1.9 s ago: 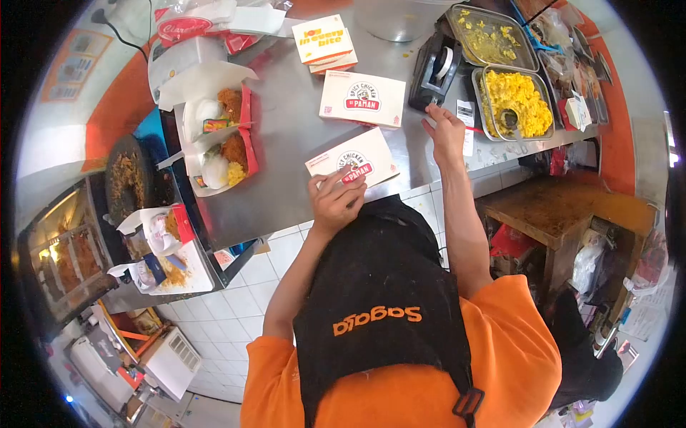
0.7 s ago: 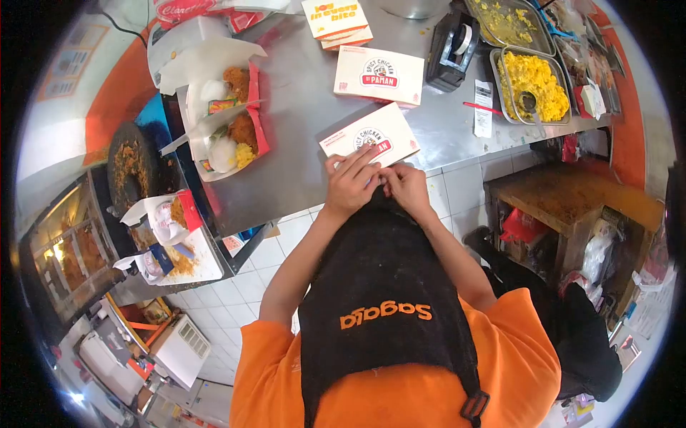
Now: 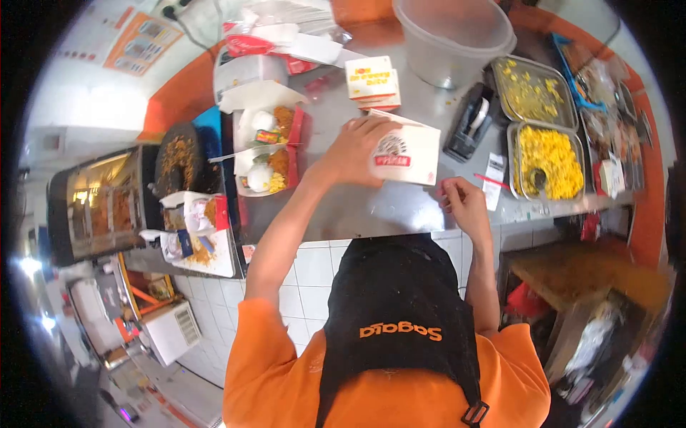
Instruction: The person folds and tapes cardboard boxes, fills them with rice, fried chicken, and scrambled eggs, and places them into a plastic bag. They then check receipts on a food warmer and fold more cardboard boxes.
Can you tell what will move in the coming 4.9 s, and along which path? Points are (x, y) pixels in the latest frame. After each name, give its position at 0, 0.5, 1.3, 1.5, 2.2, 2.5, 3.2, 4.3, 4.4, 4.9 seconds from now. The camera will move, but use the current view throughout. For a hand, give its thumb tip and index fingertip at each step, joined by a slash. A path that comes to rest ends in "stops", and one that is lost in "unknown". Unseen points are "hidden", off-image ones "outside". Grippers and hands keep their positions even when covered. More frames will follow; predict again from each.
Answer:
white and red Paman chicken box: (266, 171) (258, 174) (314, 202) (307, 201) (329, 195) (326, 194) (334, 207) (349, 203) (348, 201) (350, 194)
left hand: (381, 178)/(399, 126) (228, 184)/(224, 179) (267, 185)/(264, 169) (272, 186)/(276, 165) (285, 200)/(294, 189) (288, 208)/(297, 184) (313, 229)/(327, 180) (352, 226)/(349, 222) (352, 225)/(350, 220) (351, 217)/(350, 208)
right hand: (447, 185)/(442, 189) (292, 174)/(303, 171) (367, 194)/(372, 179) (369, 178)/(359, 153) (370, 212)/(357, 199) (363, 211)/(354, 189) (351, 217)/(333, 184) (462, 157)/(456, 157) (461, 155)/(457, 158) (359, 219)/(355, 226)

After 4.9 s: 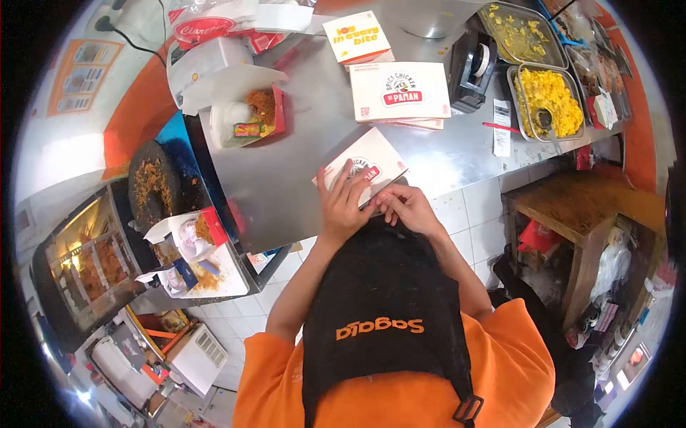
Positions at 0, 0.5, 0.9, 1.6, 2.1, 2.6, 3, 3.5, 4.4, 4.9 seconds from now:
white and red Paman chicken box: (361, 169) (361, 164) (382, 165) (404, 79) stops
white and red Paman chicken box: (248, 118) (248, 118) (248, 118) (243, 117) (334, 191) (354, 201) (354, 196) (355, 201) (359, 186) (365, 185)
left hand: (371, 196)/(369, 186) (366, 195)/(359, 179) (373, 205)/(375, 159) (214, 138)/(212, 133) (291, 216)/(275, 201) (310, 192)/(308, 170) (303, 220)/(313, 205) (311, 226)/(314, 201) (366, 223)/(354, 184) (368, 216)/(368, 187)
right hand: (382, 195)/(378, 204) (378, 189)/(387, 196) (427, 185)/(428, 181) (271, 124)/(284, 124) (384, 195)/(385, 175) (376, 185)/(378, 155) (410, 205)/(393, 195) (404, 206)/(390, 185) (385, 215)/(365, 189) (398, 194)/(394, 159)

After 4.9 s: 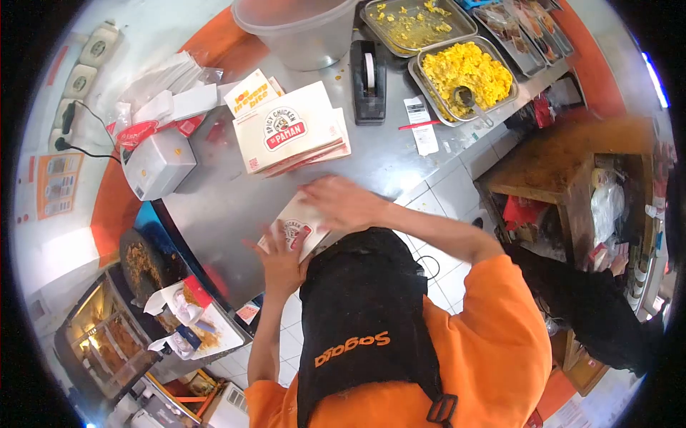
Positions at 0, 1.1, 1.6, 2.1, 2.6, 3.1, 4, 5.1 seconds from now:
white and red Paman chicken box: (297, 228) (293, 220) (293, 220) (300, 222) (243, 165) (275, 125) stops
small 'joy in every bite' box: (250, 94) (250, 94) (250, 94) (250, 94) (249, 94) (249, 94) (254, 249) (277, 254)
left hand: (310, 254)/(299, 229) (309, 238)/(303, 241) (309, 242)/(296, 239) (308, 251)/(289, 228) (247, 217)/(210, 152) (245, 101)/(227, 83) (238, 255)/(250, 243) (270, 265)/(279, 247)
right hand: (319, 230)/(305, 200) (356, 175)/(354, 180) (314, 240)/(319, 243) (320, 239)/(331, 239) (399, 120)/(392, 128) (373, 96)/(375, 106) (357, 156)/(360, 162) (315, 227)/(329, 221)

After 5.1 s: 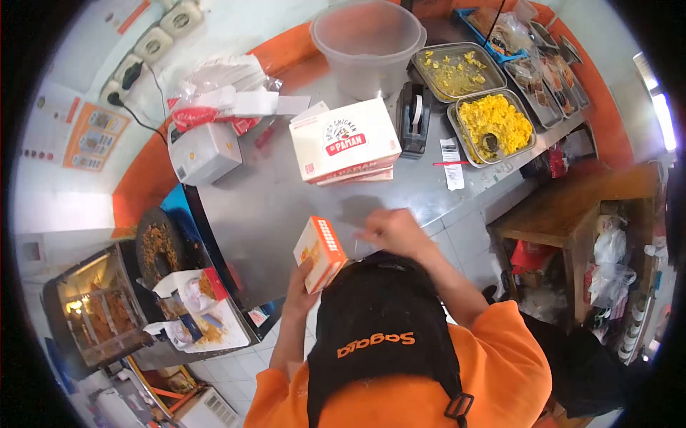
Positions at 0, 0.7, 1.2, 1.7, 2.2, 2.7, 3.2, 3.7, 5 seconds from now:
small 'joy in every bite' box: (319, 254) (325, 230) (325, 230) (325, 230) (325, 230) (325, 230) (325, 230) (336, 161) (329, 144)
small 'joy in every bite' box: (311, 112) (319, 121) (257, 247) (267, 254) (275, 252) (285, 279) (325, 226) (301, 148) (312, 127)
red pen: (450, 163) (450, 163) (450, 163) (450, 163) (450, 163) (450, 163) (450, 163) (450, 163) (478, 167)
left hand: (312, 262)/(320, 248) (314, 130)/(298, 119) (252, 255)/(252, 245) (245, 268)/(258, 252) (252, 262)/(271, 251) (261, 288)/(282, 282) (318, 232)/(301, 223) (312, 152)/(304, 148) (455, 186)/(450, 164)
right hand: (360, 234)/(374, 230) (435, 162)/(432, 170) (421, 136)/(415, 137) (408, 162)/(408, 167) (272, 279)/(278, 278) (275, 318)/(293, 304) (335, 231)/(336, 214) (361, 151)/(367, 141) (479, 170)/(478, 161)

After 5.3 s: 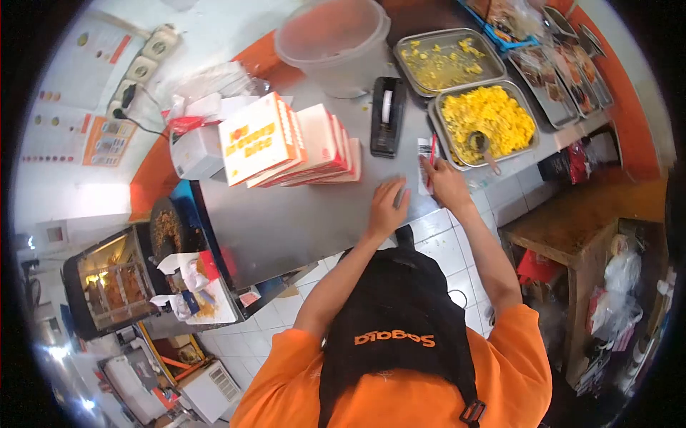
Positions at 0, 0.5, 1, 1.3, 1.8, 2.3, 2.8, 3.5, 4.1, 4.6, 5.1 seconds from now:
white and red Paman chicken box: (313, 139) (326, 137) (345, 167) (414, 197) (581, 276) (608, 266) (613, 269) hidden hidden hidden hidden
white and red Paman chicken box: (349, 166) (330, 176) (336, 192) (379, 214) (526, 261) (583, 270) (587, 272) hidden hidden hidden hidden
small 'joy in every bite' box: (279, 151) (288, 155) (292, 175) (349, 207) (573, 269) (613, 279) (624, 278) hidden hidden hidden hidden
small 'joy in every bite' box: (256, 138) (275, 134) (280, 148) (346, 174) (601, 262) (634, 275) (637, 278) hidden hidden hidden hidden
red box with chicken and wrapped rice: (199, 270) (199, 270) (199, 270) (199, 270) (199, 270) (199, 270) (199, 270) (199, 270) (197, 272) (226, 239) (317, 201)
blue box with chicken and wrapped rice: (184, 304) (184, 304) (184, 304) (184, 304) (184, 304) (184, 304) (184, 304) (184, 304) (184, 304) (185, 305) (235, 239)
red pen: (433, 153) (415, 160) stops
left hand: (409, 195)/(402, 183) (263, 151)/(277, 142) (284, 166)/(299, 155) (320, 172)/(341, 161) (548, 209)/(550, 212) (632, 238)/(624, 245) (633, 243)/(624, 252) (347, 292)/(342, 287) (171, 318)/(170, 319) (173, 308)/(175, 308) (217, 250)/(222, 249)
right hand: (433, 176)/(424, 157) (338, 125)/(329, 133) (367, 174)/(353, 157) (443, 230)/(417, 197) (601, 306)/(588, 276) (612, 294)/(609, 279) (610, 293)/(608, 280) (465, 267)/(460, 267) (196, 256)/(204, 256) (234, 220)/(240, 220) (333, 166)/(340, 157)

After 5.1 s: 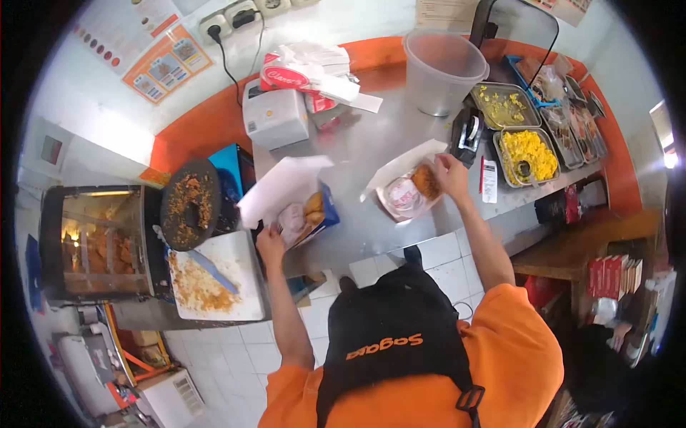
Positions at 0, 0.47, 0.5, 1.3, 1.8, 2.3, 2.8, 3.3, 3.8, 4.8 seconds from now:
red box with chicken and wrapped rice: (411, 189) (424, 187) (424, 187) (410, 178) (408, 175) (409, 183) stops
blue box with chicken and wrapped rice: (301, 216) (326, 213) stops
white paper receipt: hidden (419, 186) (430, 177) (442, 201) stops
left hand: (272, 226)/(274, 227) (386, 216)/(372, 210) (413, 216)/(402, 207) (410, 206)/(409, 203) (408, 203)/(410, 198) (419, 232)/(422, 221) (442, 229)/(443, 217) (517, 215)/(515, 207) (513, 188)/(505, 174) (517, 182)/(507, 168)
right hand: (436, 160)/(439, 156) (443, 195)/(440, 192) (448, 189)/(446, 186) (446, 193)/(448, 193) (449, 200)/(453, 198) (495, 181)/(498, 186) (527, 176)/(526, 176) (534, 177)/(535, 177) (551, 180)/(544, 170) (542, 174)/(538, 172)

